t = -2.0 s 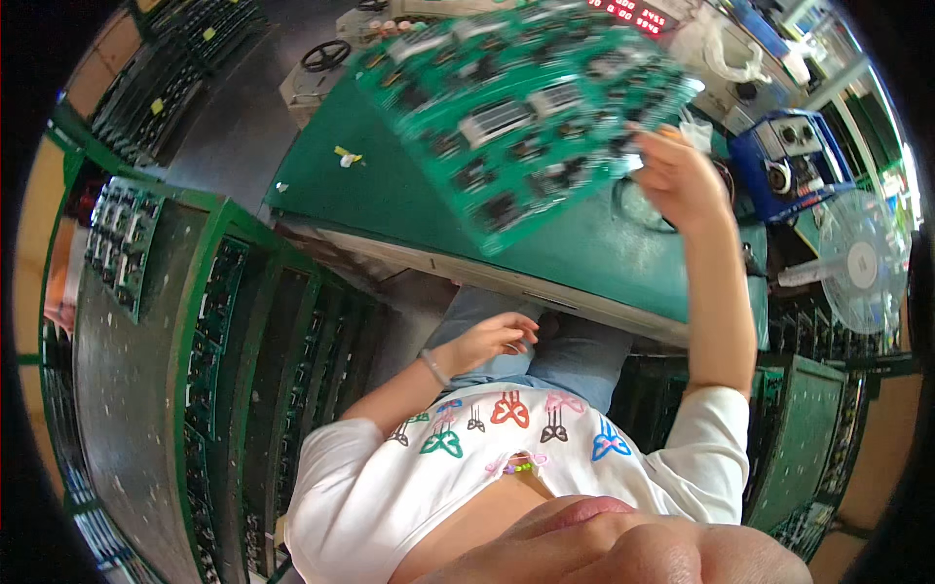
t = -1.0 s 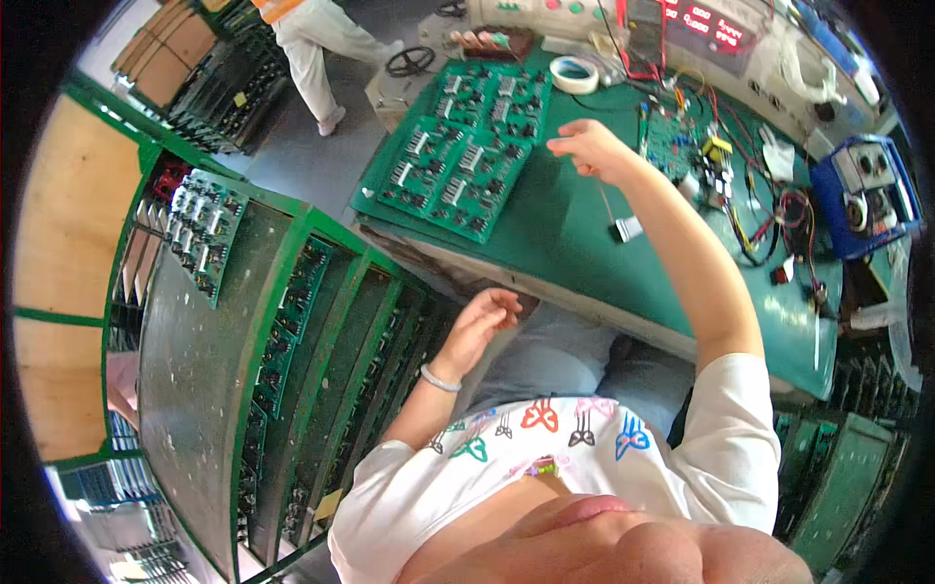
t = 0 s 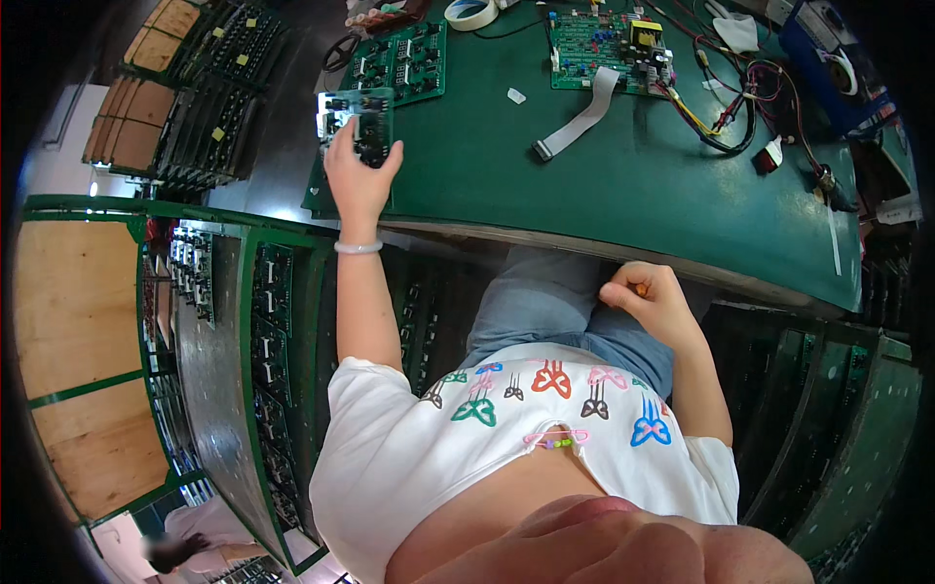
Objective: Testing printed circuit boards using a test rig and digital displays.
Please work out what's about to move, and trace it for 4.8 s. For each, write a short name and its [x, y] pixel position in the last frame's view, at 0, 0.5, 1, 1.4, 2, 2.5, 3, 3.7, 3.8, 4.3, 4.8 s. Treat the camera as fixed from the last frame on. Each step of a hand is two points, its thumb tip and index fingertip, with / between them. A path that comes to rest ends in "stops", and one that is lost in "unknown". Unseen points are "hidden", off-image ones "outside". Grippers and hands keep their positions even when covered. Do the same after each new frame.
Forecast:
green circuit board panel with digital displays: [355, 128] [395, 219] [444, 242] [465, 245] [484, 263] [461, 251] [421, 141] [500, 109] [499, 109] [505, 114] [499, 108]
gray ribbon cable: [584, 120] [584, 120] [584, 120] [584, 120] [584, 120] [584, 120] [604, 91] [578, 128] [575, 130] [575, 140] [592, 115]
small orange-handled screwdriver: [640, 291] [611, 204] [597, 201] [596, 189] [607, 204] [619, 221] [638, 141] [614, 111] [612, 113] [610, 116] [669, 83]
left hand: [398, 145]/[353, 120] [332, 305]/[333, 222] [369, 340]/[372, 237] [403, 335]/[414, 239] [428, 341]/[479, 249] [382, 360]/[385, 263] [493, 245]/[402, 154] [572, 207]/[555, 136] [569, 205]/[551, 133] [564, 211]/[556, 143] [521, 198]/[532, 127]
right hand: [597, 292]/[610, 298] [558, 208]/[564, 149] [530, 234]/[553, 155] [519, 223]/[573, 131] [495, 301]/[495, 217] [522, 225]/[553, 151] [555, 152]/[537, 134] [579, 144]/[583, 114] [577, 146]/[581, 117] [577, 155]/[591, 122] [614, 84]/[623, 65]

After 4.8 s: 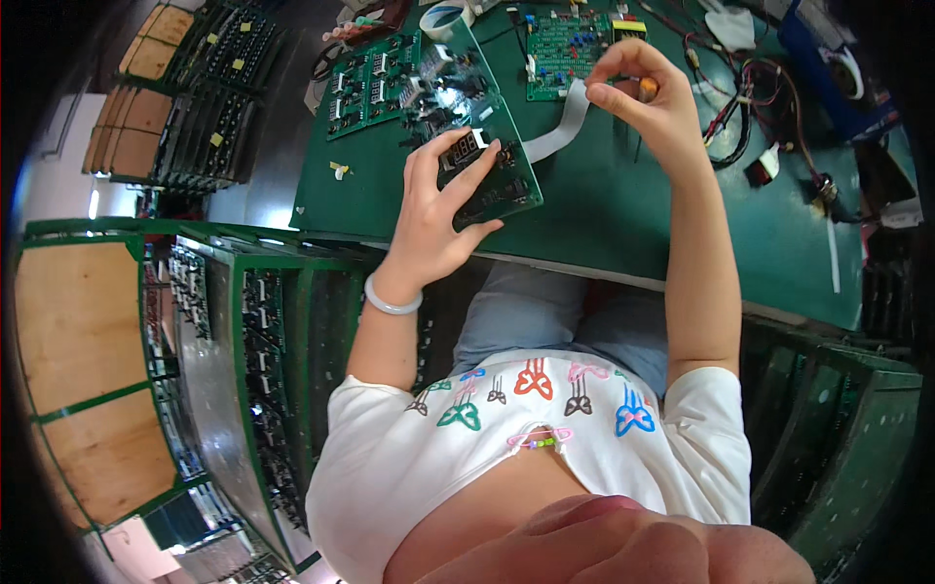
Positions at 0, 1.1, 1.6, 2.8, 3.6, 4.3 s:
green circuit board panel with digital displays: [470, 124] [479, 161] stops
small orange-handled screwdriver: [646, 92] [771, 160] [772, 173] [773, 172] [759, 182] [763, 187]
left hand: [492, 220]/[495, 149] [524, 303]/[529, 292] [539, 307]/[544, 299] [445, 378]/[449, 376] [489, 280]/[492, 277] [485, 307]/[489, 304]
right hand: [584, 97]/[594, 74] [762, 164]/[760, 139] [763, 169]/[764, 137] [764, 166]/[772, 136] [757, 175]/[763, 149] [757, 176]/[763, 150]

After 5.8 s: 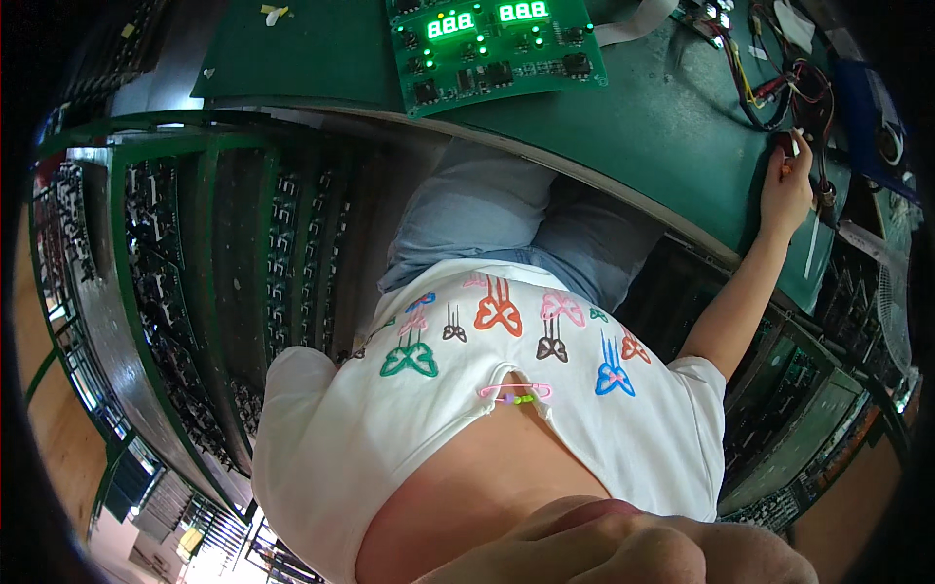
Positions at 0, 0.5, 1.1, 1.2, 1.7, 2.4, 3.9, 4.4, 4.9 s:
small orange-handled screwdriver: [786, 164] [782, 167] [785, 171] [781, 166] [781, 169] [685, 127] [625, 61] [652, 54] [704, 54]
left hand: [378, 394]/[380, 391] [382, 376]/[385, 374] [391, 361]/[395, 360] [403, 359]/[407, 358] [404, 349]/[410, 348] [373, 289]/[381, 287] [428, 83]/[419, 71] [442, 102]/[430, 83] [445, 104]/[432, 82]
right hand: [779, 147]/[795, 132] [777, 148]/[792, 131] [779, 151]/[797, 134] [777, 148]/[796, 131] [776, 144]/[792, 129] [652, 113]/[647, 87] [567, 69]/[601, 65] [594, 59]/[618, 38] [706, 38]/[700, 46]

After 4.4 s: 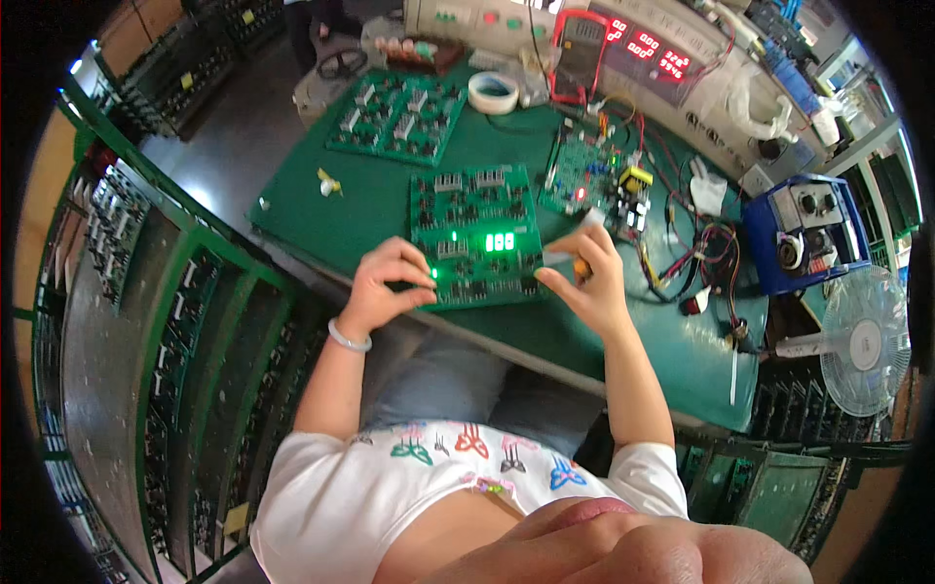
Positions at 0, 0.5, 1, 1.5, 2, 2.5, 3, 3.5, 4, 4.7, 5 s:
small orange-handled screwdriver: [580, 267] [616, 259] [639, 226] [589, 193] [593, 193] [607, 197] [590, 263] [569, 292] [547, 290] [587, 271] [595, 288]
left hand: [435, 301]/[429, 285] [436, 302]/[431, 285] [432, 300]/[426, 284] [432, 305]/[427, 287] [435, 306]/[429, 288] [436, 303]/[423, 276] [445, 314]/[421, 266] [446, 310]/[421, 265] [458, 311]/[423, 247] [464, 326]/[461, 268] [454, 326]/[441, 263]
right hand: [541, 275]/[558, 258] [616, 248]/[614, 253] [614, 231]/[623, 218] [574, 194]/[584, 185] [573, 190]/[583, 181] [589, 191]/[599, 185] [577, 264]/[579, 259] [539, 297]/[548, 266] [520, 309]/[519, 262] [507, 312]/[499, 270] [579, 274]/[582, 247]

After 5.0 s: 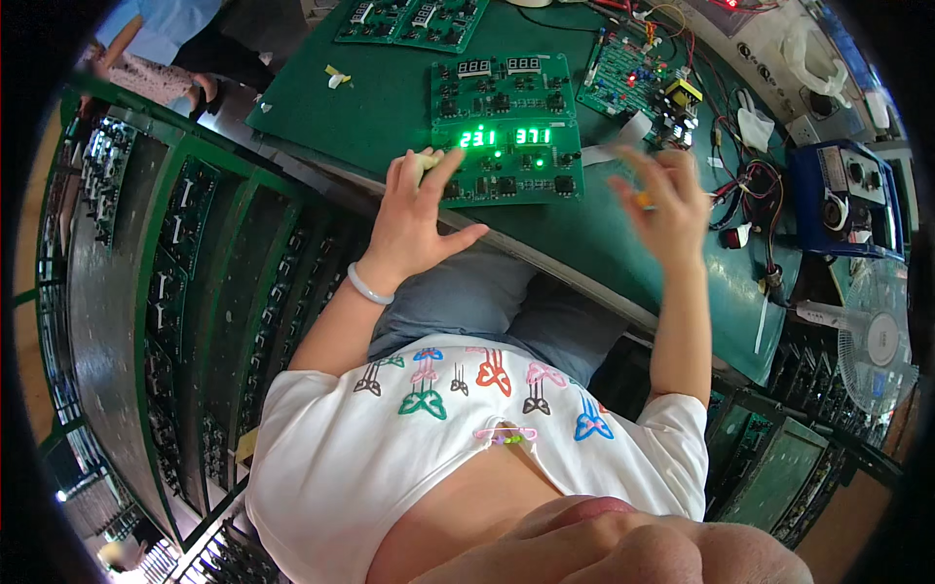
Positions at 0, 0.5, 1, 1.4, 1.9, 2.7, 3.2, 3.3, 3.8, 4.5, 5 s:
left hand: [481, 226]/[470, 154] [472, 215]/[441, 153] [471, 208]/[446, 147] [474, 208]/[451, 149] [473, 208]/[449, 151] [466, 211]/[441, 156] [471, 213]/[447, 160] [472, 213]/[448, 159] [473, 214]/[448, 158] [472, 215]/[442, 155] [467, 206]/[438, 153]
right hand: [626, 182]/[632, 153] [817, 195]/[824, 184] [820, 192]/[821, 179] [818, 193]/[818, 184] [820, 190]/[821, 184] [861, 158]/[873, 183] [860, 169]/[865, 162] [862, 163]/[863, 160] [863, 168]/[868, 171] [883, 183]/[890, 191] [882, 179]/[877, 162]

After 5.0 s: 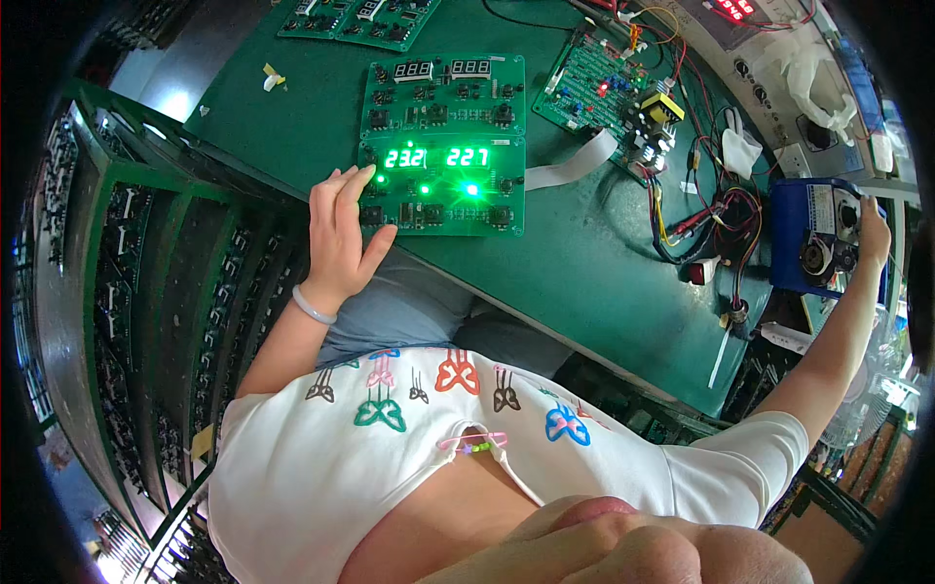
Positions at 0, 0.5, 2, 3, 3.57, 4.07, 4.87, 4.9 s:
green circuit board panel with digital displays: [443, 146] [443, 146] [444, 140] [445, 141] [447, 143] [447, 141] [453, 130] [453, 130]
left hand: [394, 228]/[367, 167] [396, 223]/[366, 168] [404, 218]/[380, 157] [403, 220]/[380, 167] [405, 221]/[375, 165] [405, 219]/[376, 165] [477, 224]/[497, 154] [477, 223]/[499, 153]
right hand: [871, 217]/[868, 199] [871, 210]/[878, 218] [517, 195]/[530, 192] [501, 204]/[507, 192] [517, 178]/[512, 184] [512, 177]/[516, 194] [697, 250]/[701, 253] [697, 251]/[701, 254]

